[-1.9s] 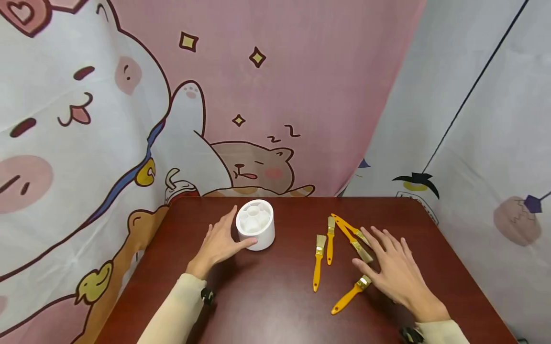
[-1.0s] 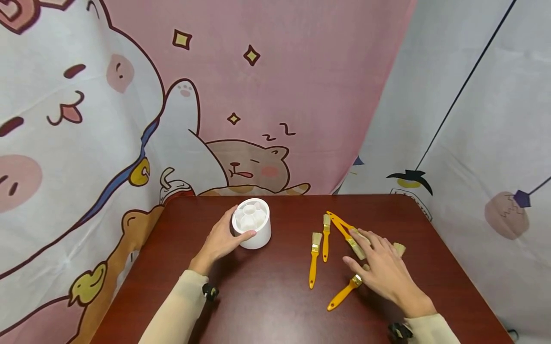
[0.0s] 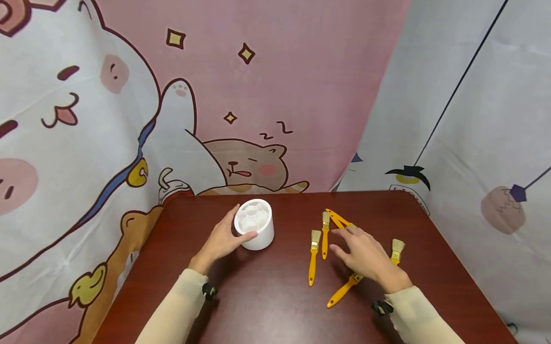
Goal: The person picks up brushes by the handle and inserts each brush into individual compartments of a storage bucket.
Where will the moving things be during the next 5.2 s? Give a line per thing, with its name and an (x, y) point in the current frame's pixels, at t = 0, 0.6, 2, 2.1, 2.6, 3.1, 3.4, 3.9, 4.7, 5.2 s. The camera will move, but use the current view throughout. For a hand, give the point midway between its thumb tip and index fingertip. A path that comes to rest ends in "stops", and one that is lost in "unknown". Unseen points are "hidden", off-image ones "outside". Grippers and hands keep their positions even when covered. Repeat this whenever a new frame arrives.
yellow-handled paintbrush: (313, 257) (313, 257) (313, 257) (313, 257) (314, 257) (316, 256) (315, 255) (314, 256) (310, 248) (306, 239)
right hand: (338, 241) (326, 247) (322, 255) (321, 254) (321, 252) (319, 252) (317, 251) (315, 250) (313, 241) (308, 234)

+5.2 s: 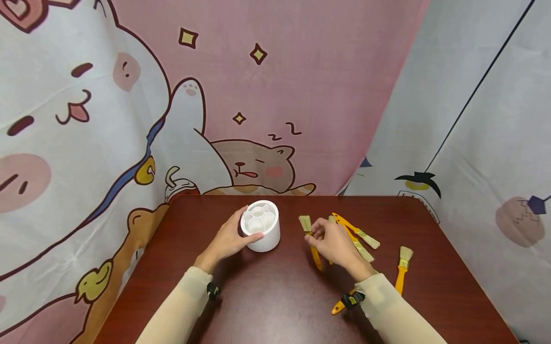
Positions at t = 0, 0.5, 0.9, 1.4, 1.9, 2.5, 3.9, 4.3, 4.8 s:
yellow-handled paintbrush: (313, 243) (305, 230) (300, 222) (293, 214) (287, 207) (276, 209) (268, 220) stops
right hand: (315, 238) (310, 228) (304, 221) (297, 213) (291, 205) (281, 209) (275, 226) stops

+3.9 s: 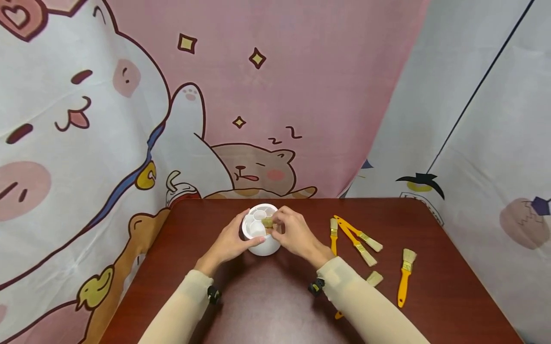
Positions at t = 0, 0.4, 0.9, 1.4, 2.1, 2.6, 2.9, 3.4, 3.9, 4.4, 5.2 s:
right hand: (276, 229) (277, 230) (280, 229) (292, 232) (309, 240) (314, 240) (315, 240) (326, 239) (345, 236) (351, 234) (344, 236)

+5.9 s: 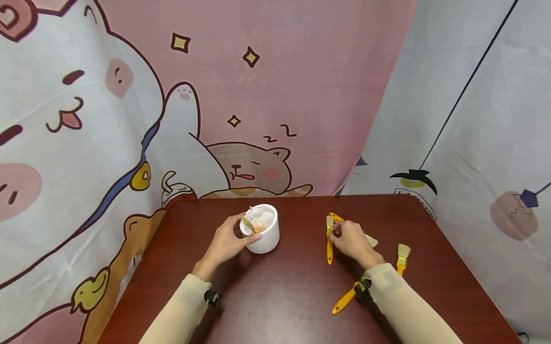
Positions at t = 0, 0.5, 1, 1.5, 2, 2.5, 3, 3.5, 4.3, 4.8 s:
yellow-handled paintbrush: (330, 240) (330, 240) (330, 240) (330, 240) (330, 239) (330, 237) (326, 233) (320, 230) (308, 223) (298, 216)
right hand: (337, 234) (335, 238) (335, 237) (334, 235) (334, 234) (334, 227) (331, 222) (323, 218) (309, 214) (300, 210)

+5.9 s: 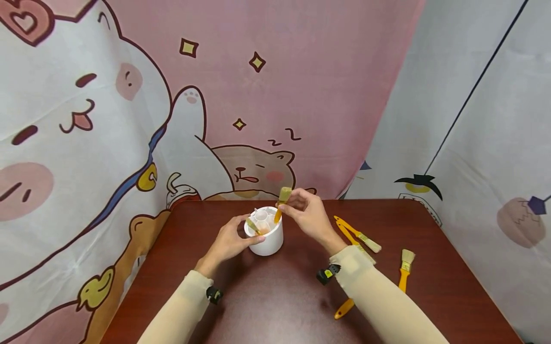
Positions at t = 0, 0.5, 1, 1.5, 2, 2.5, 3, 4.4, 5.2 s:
yellow-handled paintbrush: (281, 205) (276, 212) (274, 218) (275, 221) (273, 221) (275, 223) (263, 225) stops
right hand: (286, 204) (281, 214) (280, 220) (281, 224) (280, 225) (282, 222) (292, 225) (324, 228) (345, 226)

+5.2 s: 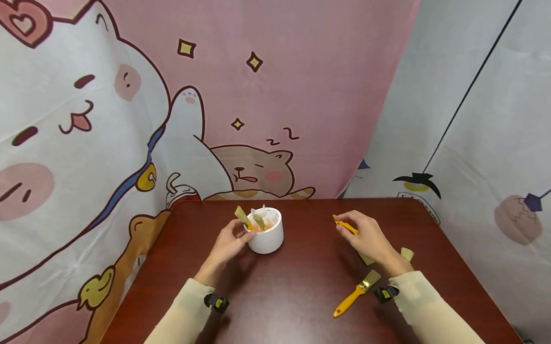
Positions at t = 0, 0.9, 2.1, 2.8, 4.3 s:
yellow-handled paintbrush: (351, 228) (351, 228) (347, 226) (349, 228) (314, 225)
right hand: (344, 225) (353, 226) (353, 237) (357, 241) (335, 226)

